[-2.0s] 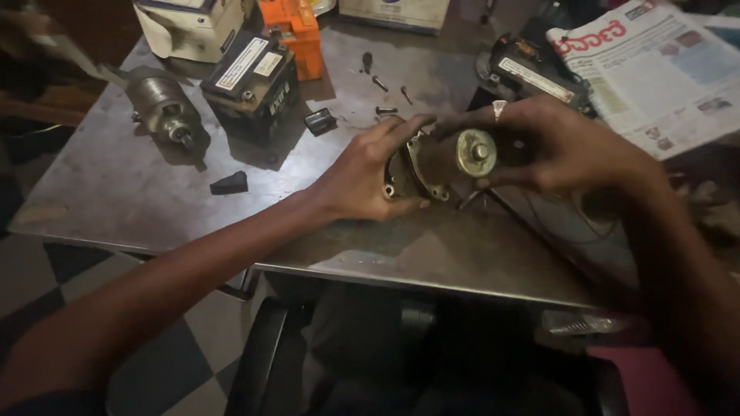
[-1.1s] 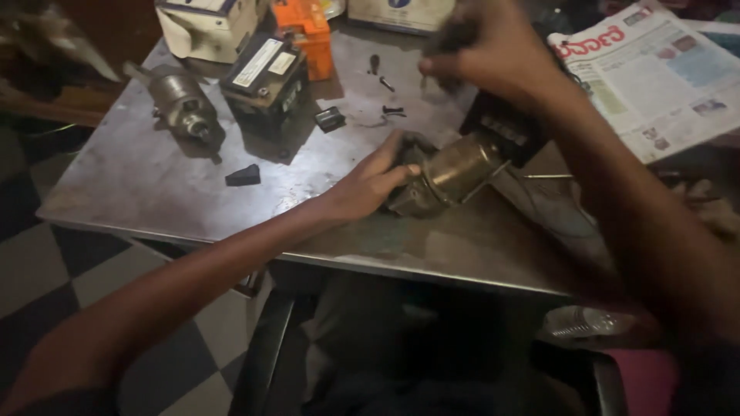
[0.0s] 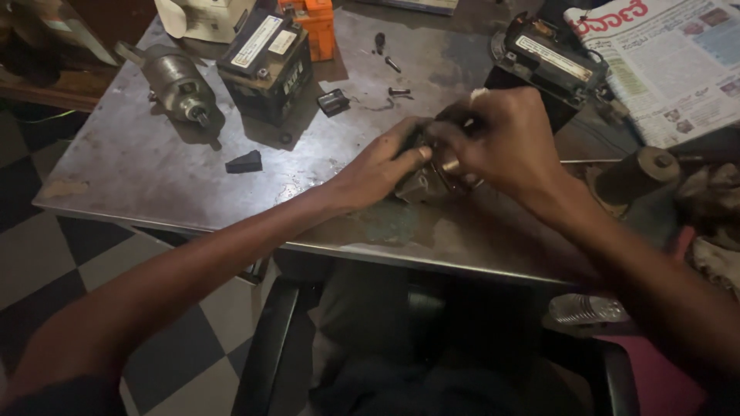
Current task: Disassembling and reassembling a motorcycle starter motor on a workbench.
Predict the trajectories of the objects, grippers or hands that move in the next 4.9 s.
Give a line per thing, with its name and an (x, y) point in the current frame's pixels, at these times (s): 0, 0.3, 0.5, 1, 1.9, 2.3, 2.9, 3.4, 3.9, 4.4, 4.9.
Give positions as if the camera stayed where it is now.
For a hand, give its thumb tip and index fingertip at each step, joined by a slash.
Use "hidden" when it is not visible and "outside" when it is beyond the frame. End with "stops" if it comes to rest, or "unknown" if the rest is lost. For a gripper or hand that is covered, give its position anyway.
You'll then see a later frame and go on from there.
metal starter motor: (437, 171) (434, 173) (448, 169) (439, 167) (442, 161) (456, 169) (446, 165) (451, 164) (447, 160) (446, 166) (436, 160)
small dark bolt: (399, 92) (399, 92) (399, 92) (383, 89) hidden hidden hidden hidden hidden hidden hidden
left hand: (426, 152)/(436, 129) (422, 162)/(435, 131) (431, 151)/(411, 118) (421, 141)/(423, 133) (421, 131)/(422, 133) (437, 148)/(438, 135) (431, 147)/(428, 138) (433, 139)/(435, 143) (437, 207)/(427, 136) (429, 167)/(440, 138) (423, 143)/(436, 128)
right hand: (437, 129)/(444, 119) (420, 138)/(441, 123) (413, 58)/(425, 57) (404, 78)/(392, 68) (540, 201)/(517, 204) (481, 198)/(483, 188) (451, 191)/(454, 180) (453, 186)/(466, 171) (551, 203)/(545, 176) (530, 155)/(517, 169) (486, 177)/(484, 167)

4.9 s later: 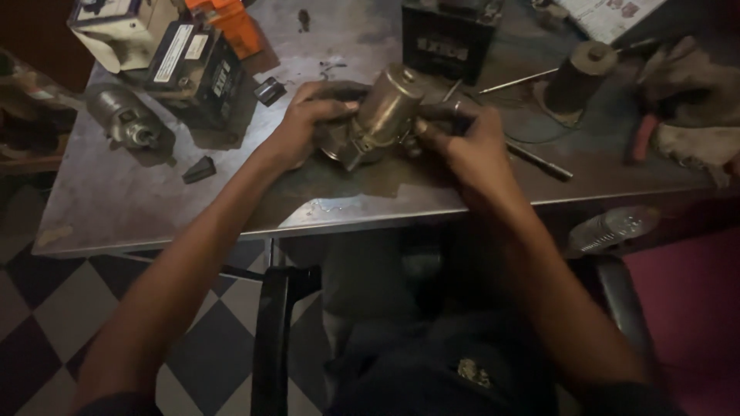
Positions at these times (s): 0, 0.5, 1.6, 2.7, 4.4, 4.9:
metal starter motor: (372, 121) (371, 120) (374, 118) (363, 129) (347, 149) (326, 119)
left hand: (349, 108)/(367, 89) (347, 110)/(368, 94) (345, 107)/(365, 90) (339, 109)/(354, 96) (333, 116)/(335, 106) (309, 86)/(302, 75)
right hand: (416, 125)/(415, 115) (410, 128)/(419, 116) (432, 144)/(419, 132) (401, 143)/(408, 126) outside unknown

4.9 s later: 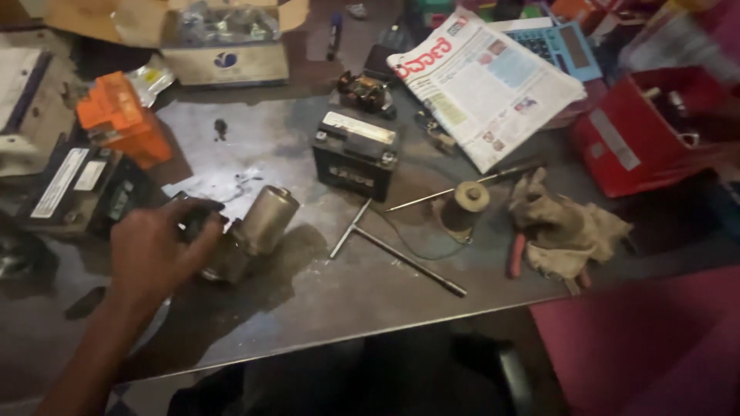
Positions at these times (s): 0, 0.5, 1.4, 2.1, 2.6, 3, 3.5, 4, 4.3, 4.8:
metal starter motor: (240, 237) (215, 227) stops
red cardboard box of sockets: (653, 133) (615, 151) (554, 148) (570, 187) (581, 195) (582, 205) (583, 208) (582, 212) (582, 208) (590, 204)
stack of printed papers: outside (708, 135) stops
T-handle socket wrench: (405, 259) (405, 259) (345, 278) (333, 262) stops
dirty beige rag: (564, 229) (564, 229) (496, 305) (458, 272) (427, 251) stops
left hand: (218, 220)/(212, 204) (361, 278)/(359, 250) (480, 345)/(481, 272) (479, 264)/(469, 224) (511, 230)/(492, 186) (515, 234)/(496, 189) (515, 238)/(493, 191) (517, 241)/(493, 194) (513, 237)/(494, 200) (517, 239)/(501, 197)

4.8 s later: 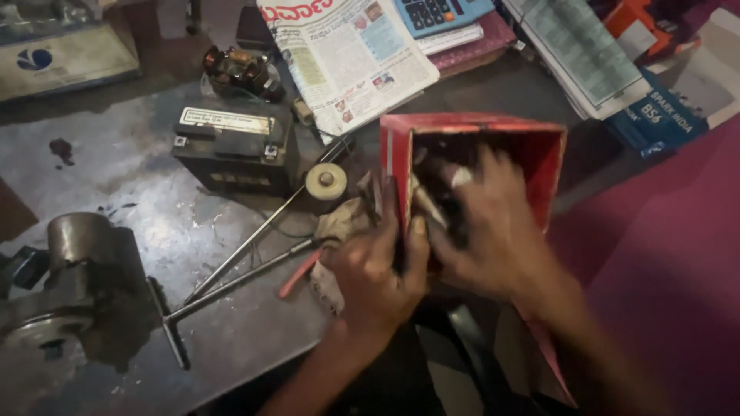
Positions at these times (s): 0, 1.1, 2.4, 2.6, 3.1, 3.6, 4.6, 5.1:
long silver socket: hidden hidden (505, 105) (478, 93) stops
right hand: (430, 221)/(432, 181) (447, 244)/(459, 191) (531, 98)/(528, 102) (489, 96)/(501, 79) (531, 101)/(547, 81) (458, 249)/(439, 212) (436, 218)/(448, 178) (445, 224)/(472, 191)

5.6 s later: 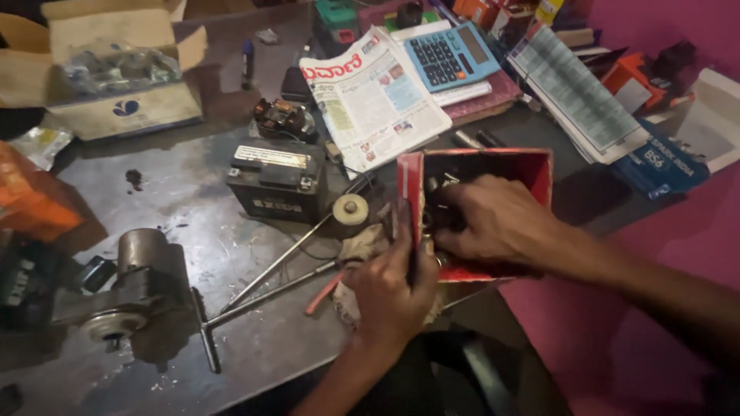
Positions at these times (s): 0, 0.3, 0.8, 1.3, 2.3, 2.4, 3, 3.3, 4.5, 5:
red cardboard box of sockets: (476, 213) (475, 217) (490, 216) (491, 215) (491, 214) (486, 213) (472, 205) (468, 205) (460, 190) (461, 188)
short steel socket: hidden (510, 177) (516, 158) (521, 146) stops
left hand: (426, 250)/(405, 207) (429, 246)/(406, 202) (434, 246)/(414, 207) (434, 244)/(413, 205) (436, 246)/(413, 202) (435, 246)/(415, 207) (429, 246)/(406, 207) (424, 249)/(402, 210) (424, 242)/(397, 210) (440, 214)/(423, 198)
right hand: (444, 239)/(457, 209) (539, 192)/(522, 160) (503, 149)/(507, 127) (562, 126)/(565, 108) (468, 225)/(464, 210) (466, 218)/(465, 213) (444, 195)/(462, 191) (439, 193)/(453, 191) (458, 188)/(470, 186) (502, 193)/(495, 187)

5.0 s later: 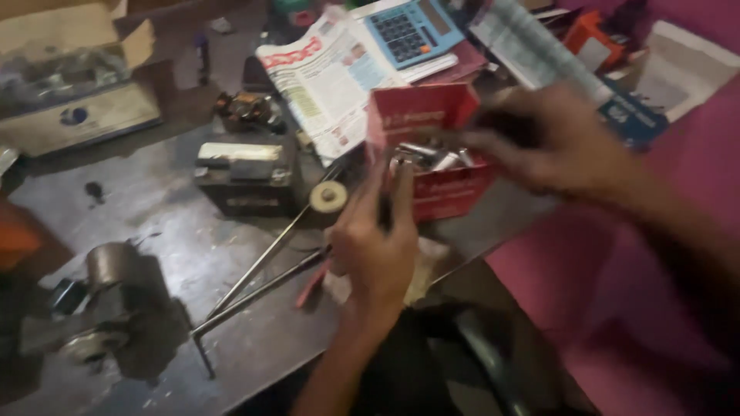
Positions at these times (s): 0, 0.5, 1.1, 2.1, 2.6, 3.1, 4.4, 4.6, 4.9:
long silver socket: hidden hidden hidden hidden (499, 64) hidden (446, 133) stops
slim dark socket: hidden hidden (300, 268) (314, 261) (313, 264) (311, 269) (360, 265) (349, 260) (346, 253)
left hand: (408, 175)/(391, 163) (331, 253)/(339, 256) (291, 278)/(297, 271) (295, 267)/(318, 274) (295, 269)/(321, 271) (293, 276)/(316, 277) (336, 215)/(373, 233) (320, 218)/(358, 219) (319, 211)/(353, 208)
right hand: (468, 148)/(461, 144) (510, 122)/(499, 74) (458, 129)/(452, 96) (476, 93)/(478, 85) (482, 82)/(486, 61) (414, 151)/(407, 132) (498, 122)/(497, 113) (466, 97)/(450, 106) (421, 118)/(407, 123)

